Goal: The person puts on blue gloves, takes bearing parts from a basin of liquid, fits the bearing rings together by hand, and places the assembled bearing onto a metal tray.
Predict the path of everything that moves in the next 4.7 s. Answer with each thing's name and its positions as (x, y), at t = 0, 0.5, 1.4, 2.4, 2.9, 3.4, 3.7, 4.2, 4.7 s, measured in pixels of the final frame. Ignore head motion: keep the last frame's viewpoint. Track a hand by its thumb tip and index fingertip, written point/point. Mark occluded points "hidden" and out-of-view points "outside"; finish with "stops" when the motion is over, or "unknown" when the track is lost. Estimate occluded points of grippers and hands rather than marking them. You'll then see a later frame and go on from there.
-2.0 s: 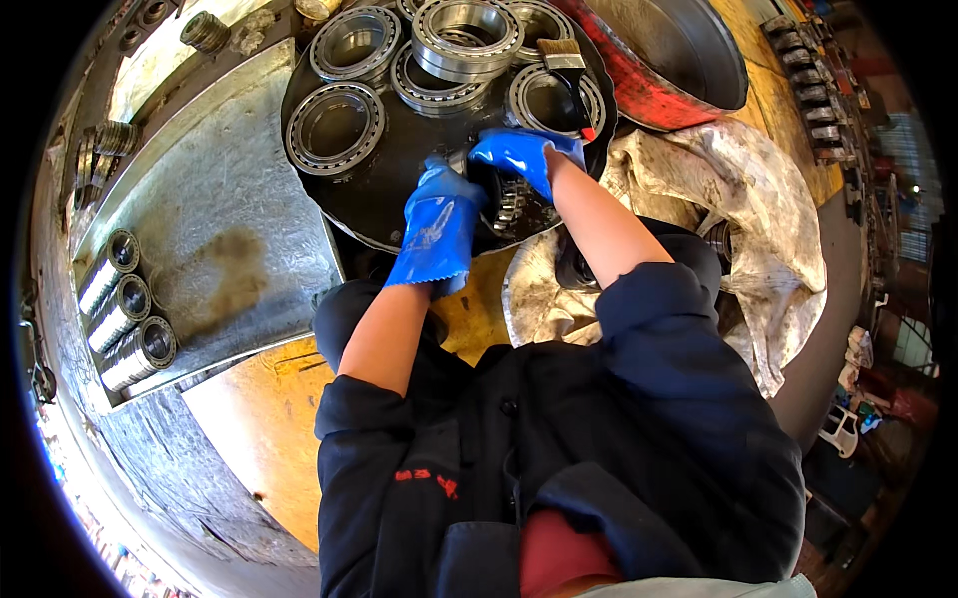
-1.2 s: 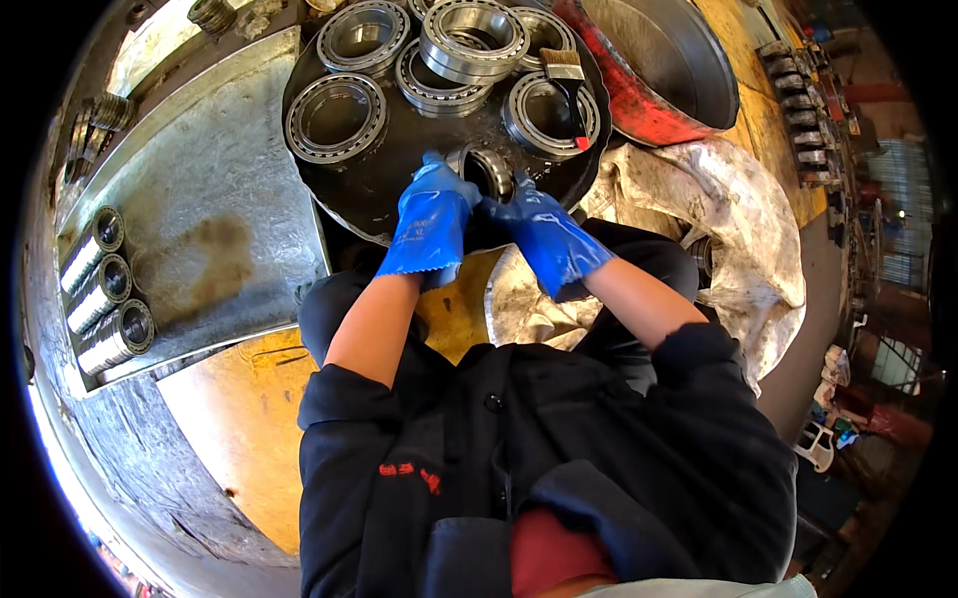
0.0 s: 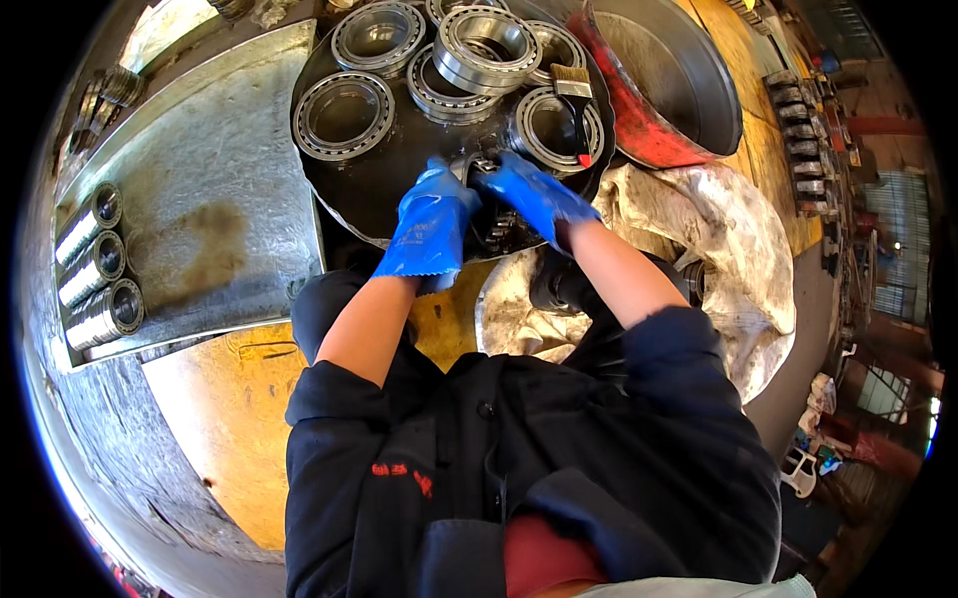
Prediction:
right hand: (474, 180)/(485, 161) (471, 191)/(492, 169) (476, 219)/(489, 183) (473, 204)/(496, 183) (479, 202)/(502, 173) (474, 193)/(488, 169) (482, 173)/(480, 164) (475, 166)/(472, 161) (473, 174)/(479, 164)

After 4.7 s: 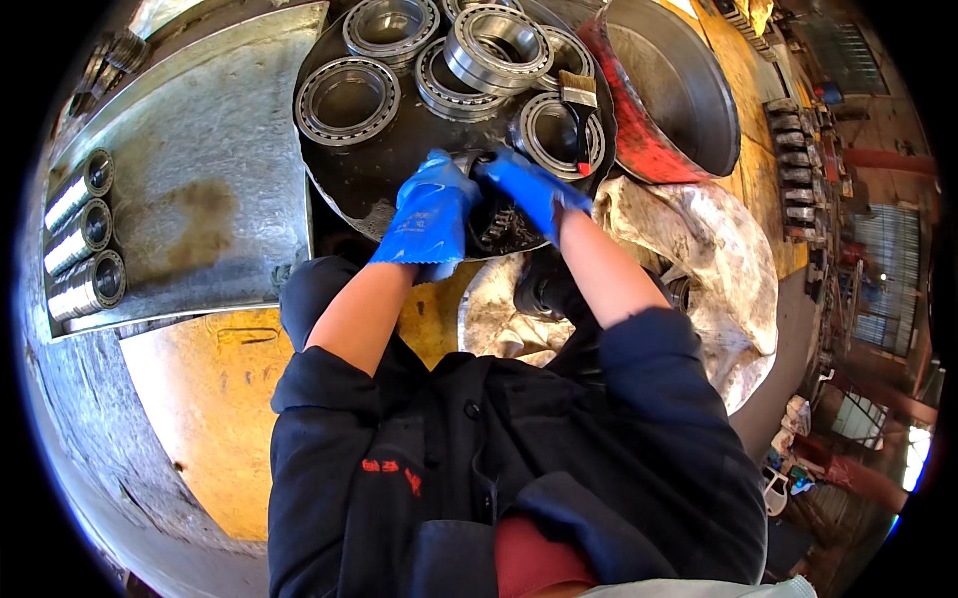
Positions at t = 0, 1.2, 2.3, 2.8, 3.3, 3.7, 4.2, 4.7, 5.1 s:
steel roller bearing: (491, 203) (485, 202) (466, 197) (462, 189) (486, 183) (473, 198) (471, 183) (465, 194) (469, 196)
left hand: (471, 191)/(438, 167) (470, 185)/(439, 169) (464, 162)/(435, 155) (445, 131)/(463, 157) (473, 177)/(470, 184) (464, 177)/(461, 159) (468, 204)/(462, 201) (458, 186)/(449, 170) (458, 179)/(462, 155)
right hand: (477, 171)/(482, 161) (483, 166)/(471, 176) (506, 202)/(493, 195) (483, 200)/(469, 198) (492, 210)/(480, 208) (503, 181)/(479, 174) (470, 228)/(479, 218) (485, 189)/(470, 193) (485, 173)/(479, 181)

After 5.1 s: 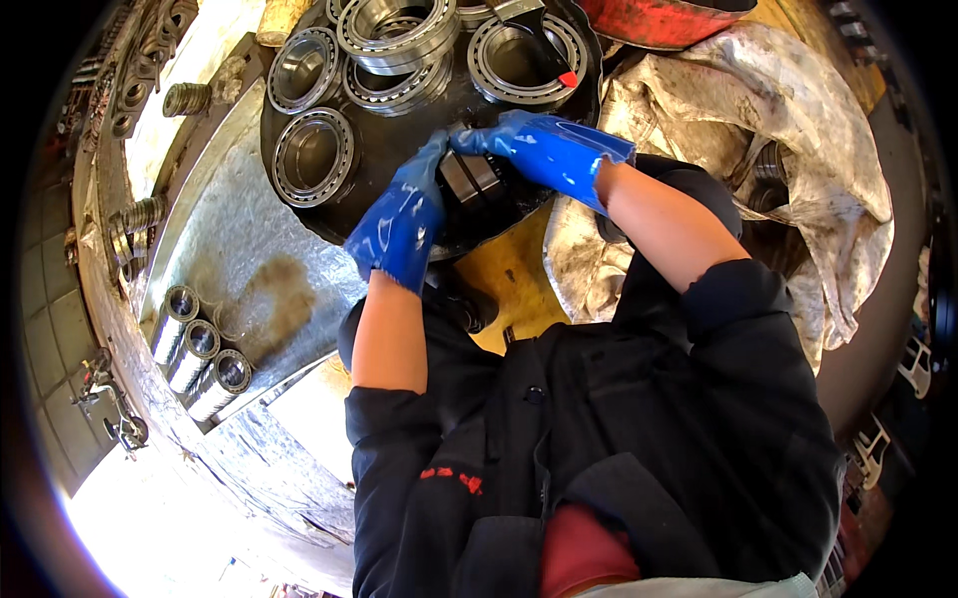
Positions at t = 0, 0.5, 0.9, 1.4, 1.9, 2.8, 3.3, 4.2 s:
steel roller bearing: (470, 173) (479, 156) (473, 150) (442, 128) (464, 140) (458, 153) (451, 146) (473, 126)
left hand: (453, 162)/(447, 136) (490, 186)/(482, 177) (456, 142)/(475, 139) (359, 135)/(388, 111) (388, 140)/(415, 118) (399, 143)/(433, 116) (413, 128)/(433, 111) (429, 110)/(456, 94)
right hand: (461, 150)/(474, 153) (496, 197)/(516, 182) (473, 179)/(471, 161) (426, 200)/(445, 154) (442, 204)/(458, 159) (447, 208)/(452, 172) (446, 194)/(454, 161) (474, 166)/(484, 134)

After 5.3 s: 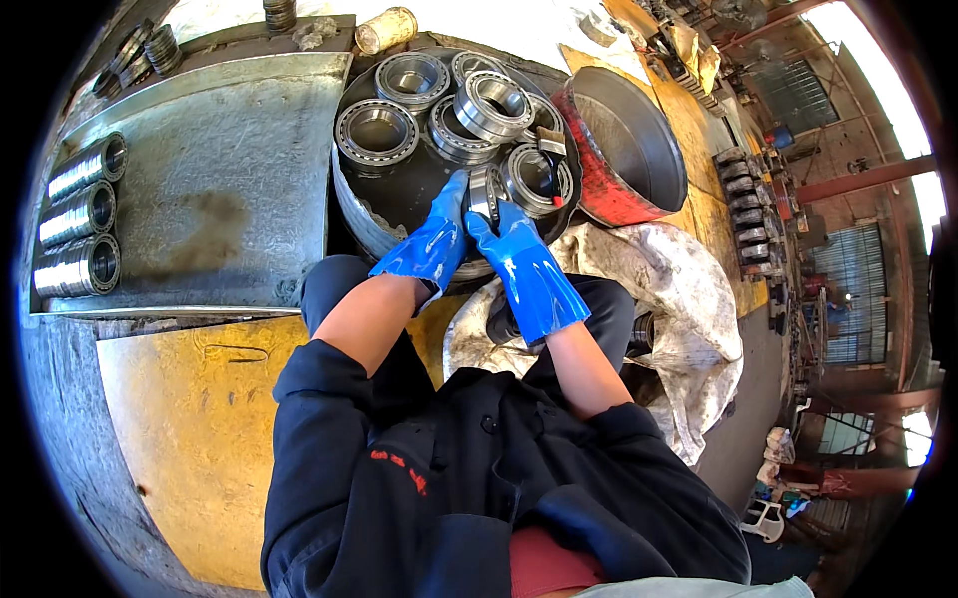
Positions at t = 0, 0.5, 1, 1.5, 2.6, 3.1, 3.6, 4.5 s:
steel roller bearing: (484, 196) (486, 195) (484, 193) (483, 194) (483, 186) (458, 154) (215, 189) (250, 267)
left hand: (462, 168)/(484, 169) (464, 169)/(485, 169) (462, 168)/(482, 169) (462, 168)/(484, 169) (478, 165)/(500, 170) (487, 140)/(511, 144) (241, 180)/(262, 171) (225, 266)/(240, 258)
right hand: (468, 218)/(473, 206) (471, 220)/(475, 204) (469, 216)/(476, 203) (468, 215)/(474, 206) (482, 211)/(493, 198) (510, 170)/(520, 172) (269, 174)/(278, 166) (344, 159)/(339, 165)

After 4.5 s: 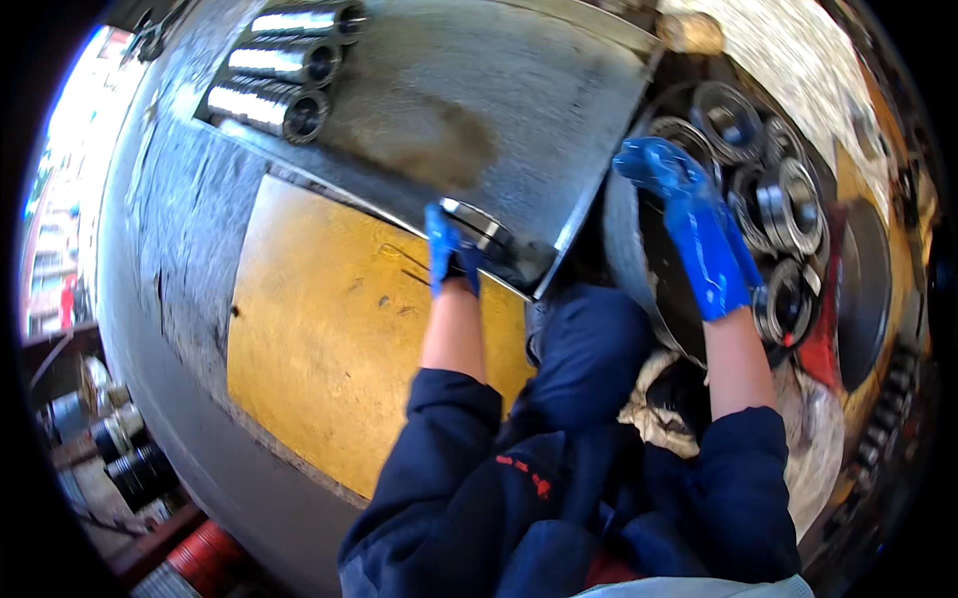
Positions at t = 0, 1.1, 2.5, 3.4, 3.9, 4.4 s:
steel roller bearing: (683, 149) (677, 167) (703, 257) (695, 268) (688, 272) (684, 271)
left hand: (442, 203)/(462, 202) (671, 169)/(670, 182) (698, 153)/(688, 166) (722, 287)/(701, 249) (722, 270)/(710, 257) (728, 281)/(706, 253)
right hand: (631, 178)/(619, 176) (699, 320)/(711, 298) (668, 276)/(669, 264) (648, 303)/(650, 281) (657, 305)/(657, 300) (645, 298)/(640, 289)

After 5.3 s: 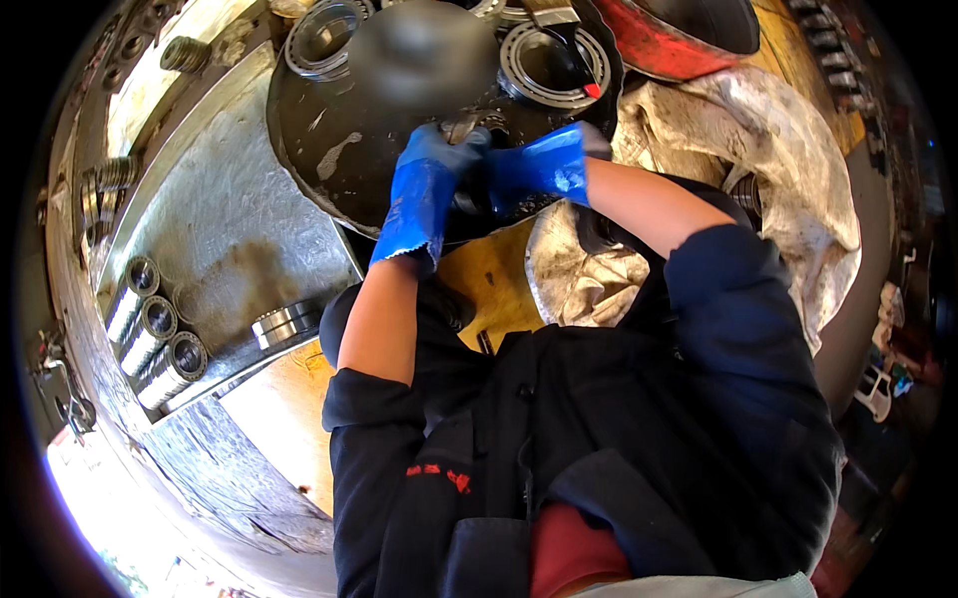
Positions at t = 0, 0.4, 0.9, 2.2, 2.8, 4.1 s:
left hand: (482, 135)/(447, 136) (473, 138)/(434, 138) (472, 141)/(430, 142) (468, 139)/(416, 134) (461, 143)/(413, 144) (476, 137)/(425, 141)
right hand: (476, 213)/(462, 206) (474, 203)/(469, 194) (480, 202)/(472, 195) (469, 197)/(464, 193) (461, 184)/(469, 183) (467, 184)/(464, 188)

